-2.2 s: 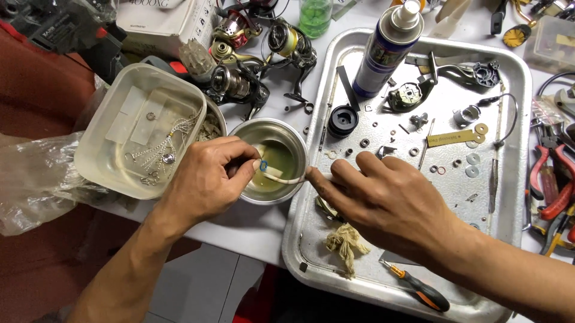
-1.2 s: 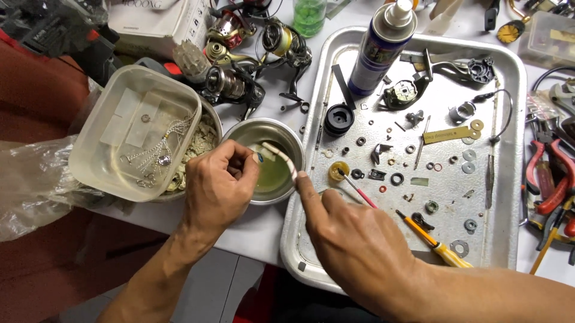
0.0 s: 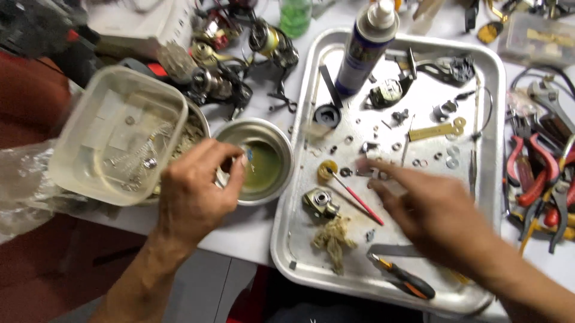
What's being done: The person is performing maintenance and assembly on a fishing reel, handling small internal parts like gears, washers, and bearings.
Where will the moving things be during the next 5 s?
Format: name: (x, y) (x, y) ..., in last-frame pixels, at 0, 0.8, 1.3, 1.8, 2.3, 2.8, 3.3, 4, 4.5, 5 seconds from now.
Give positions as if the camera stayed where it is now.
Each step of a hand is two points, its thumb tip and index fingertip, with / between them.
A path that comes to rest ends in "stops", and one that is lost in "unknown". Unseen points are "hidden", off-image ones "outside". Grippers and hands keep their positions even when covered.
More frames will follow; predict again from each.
white and red toothbrush: (365, 166) (570, 165) (564, 166) outside stops
small blue plastic ring: (248, 155) (257, 144) (262, 155) (397, 203) (431, 207) (359, 226) (372, 244) hidden hidden hidden
crumpled beige rag: (333, 240) (333, 240) (333, 240) (333, 240) (333, 240) (333, 240) (373, 238) (426, 212) (435, 162) (444, 132)
left hand: (241, 160)/(238, 153) (247, 150)/(247, 150) (256, 164)/(251, 152) (387, 202)/(387, 202) (423, 210)/(419, 199) (352, 235)/(352, 225) (357, 248)/(359, 243) (419, 247)/(413, 208) (427, 171)/(428, 167) (447, 141)/(437, 140)
right hand: (374, 195)/(360, 164) outside (568, 179)/outside (427, 228)/(438, 198) (432, 216)/(440, 205) (375, 232)/(368, 232) (383, 246)/(380, 239) (422, 224)/(419, 221) (435, 178)/(432, 166) (437, 147)/(445, 131)

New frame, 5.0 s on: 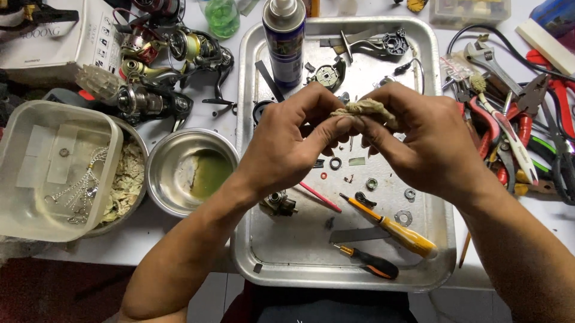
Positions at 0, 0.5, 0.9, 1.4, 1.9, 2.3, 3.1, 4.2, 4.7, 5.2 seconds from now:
small blue plastic ring: hidden hidden hidden (348, 165) (351, 166) (353, 166) (355, 163) (293, 203) (262, 184) (228, 178)
crumpled beige rag: (364, 111) (359, 120) (363, 147) (349, 161) (345, 166) (347, 168) (335, 165) (290, 263) stops
left hand: (349, 124)/(343, 123) (341, 130)/(336, 135) (348, 166)/(348, 137) (346, 174)/(338, 165) (342, 176)/(349, 155) (344, 178)/(345, 161) (342, 178)/(342, 154) (290, 216)/(285, 193) (258, 196)/(259, 194) (225, 190)/(221, 192)
right hand: (358, 127)/(363, 110) (346, 135)/(357, 132) (365, 153)/(354, 164) (358, 163)/(374, 144) (358, 170)/(361, 161) (357, 175)/(355, 162) (369, 172)/(367, 159) (303, 196)/(294, 191) (273, 165)/(265, 160) (263, 139)/(274, 150)

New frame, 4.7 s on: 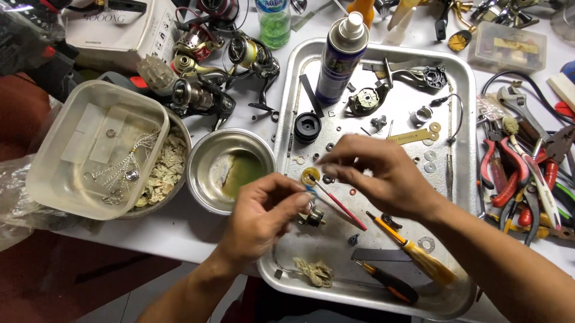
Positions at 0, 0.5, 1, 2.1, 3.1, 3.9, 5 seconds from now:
small blue plastic ring: (310, 190) (280, 180) (324, 186) (399, 204) (401, 212) (325, 137) (419, 200)
left hand: (306, 201)/(306, 200) (276, 191)/(271, 192) (320, 195)/(317, 191) (397, 213)/(393, 207) (392, 213)/(388, 209) (323, 142)/(317, 133) (418, 201)/(415, 198)
right hand: (327, 173)/(318, 167) (302, 147)/(312, 160) (351, 181)/(347, 171) (408, 215)/(420, 208) (412, 218)/(414, 212) (318, 152)/(322, 153) (439, 196)/(434, 196)

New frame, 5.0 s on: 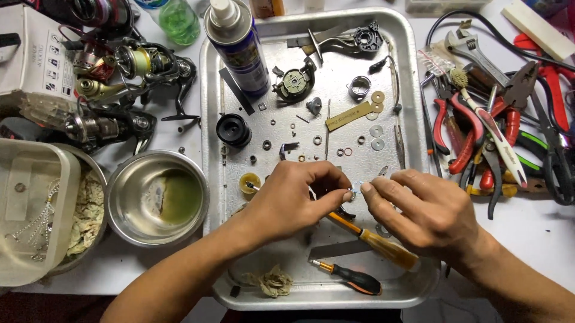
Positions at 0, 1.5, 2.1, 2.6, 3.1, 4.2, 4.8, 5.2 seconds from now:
left hand: (350, 197)/(349, 192) (341, 200)/(334, 189) (344, 196)/(339, 186) (344, 200)/(339, 189) (343, 195)/(338, 186) (341, 191)/(334, 188) (341, 195)/(334, 191) (341, 194)/(333, 193)
right hand: (370, 188)/(366, 188) (349, 196)/(351, 187) (348, 197)/(353, 183) (351, 198)/(355, 184) (349, 197)/(352, 185) (347, 198)/(355, 187) (349, 199)/(354, 186) (351, 197)/(351, 185)

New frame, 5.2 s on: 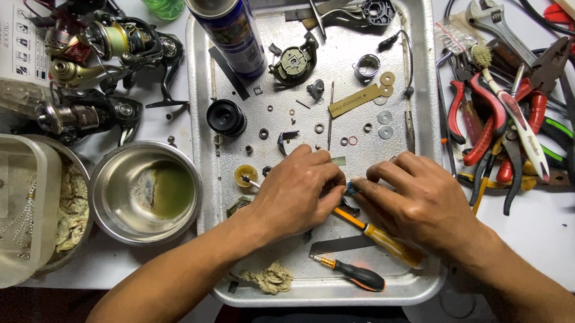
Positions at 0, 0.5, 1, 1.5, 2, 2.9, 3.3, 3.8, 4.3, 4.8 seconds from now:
left hand: (344, 187)/(336, 186) (344, 188)/(334, 186) (343, 185)/(334, 186) (344, 185)/(335, 186) (343, 184)/(335, 187) (343, 184)/(333, 187) (344, 185)/(335, 186) (345, 185)/(338, 184) (355, 194)/(345, 190) (352, 200)/(353, 187)
right hand: (355, 192)/(356, 179) (366, 188)/(355, 177) (362, 188)/(357, 174) (362, 187)/(353, 178) (367, 198)/(354, 176) (355, 212)/(352, 179) (363, 208)/(352, 188) (348, 195)/(358, 172) (351, 197)/(358, 174) (366, 202)/(365, 184)

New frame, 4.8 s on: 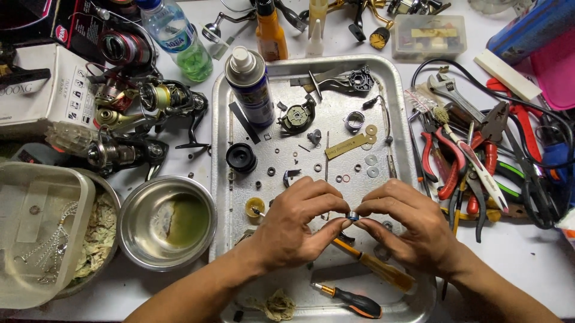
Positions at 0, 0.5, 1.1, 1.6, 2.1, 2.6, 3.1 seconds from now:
dark metal bearing ring: (353, 217) (351, 211) (355, 218) (358, 228) (354, 218) stops
left hand: (347, 224)/(347, 212) (346, 212)/(348, 209) (351, 220)/(356, 208) (352, 224)/(359, 215) (350, 225)/(347, 217) (351, 226)/(352, 220) (349, 226)/(351, 222)
right hand: (358, 224)/(357, 209) (353, 221)/(363, 203) (360, 222)/(366, 210) (364, 233)/(364, 217) (354, 237)/(363, 207) (357, 232)/(357, 208) (363, 231)/(357, 207)

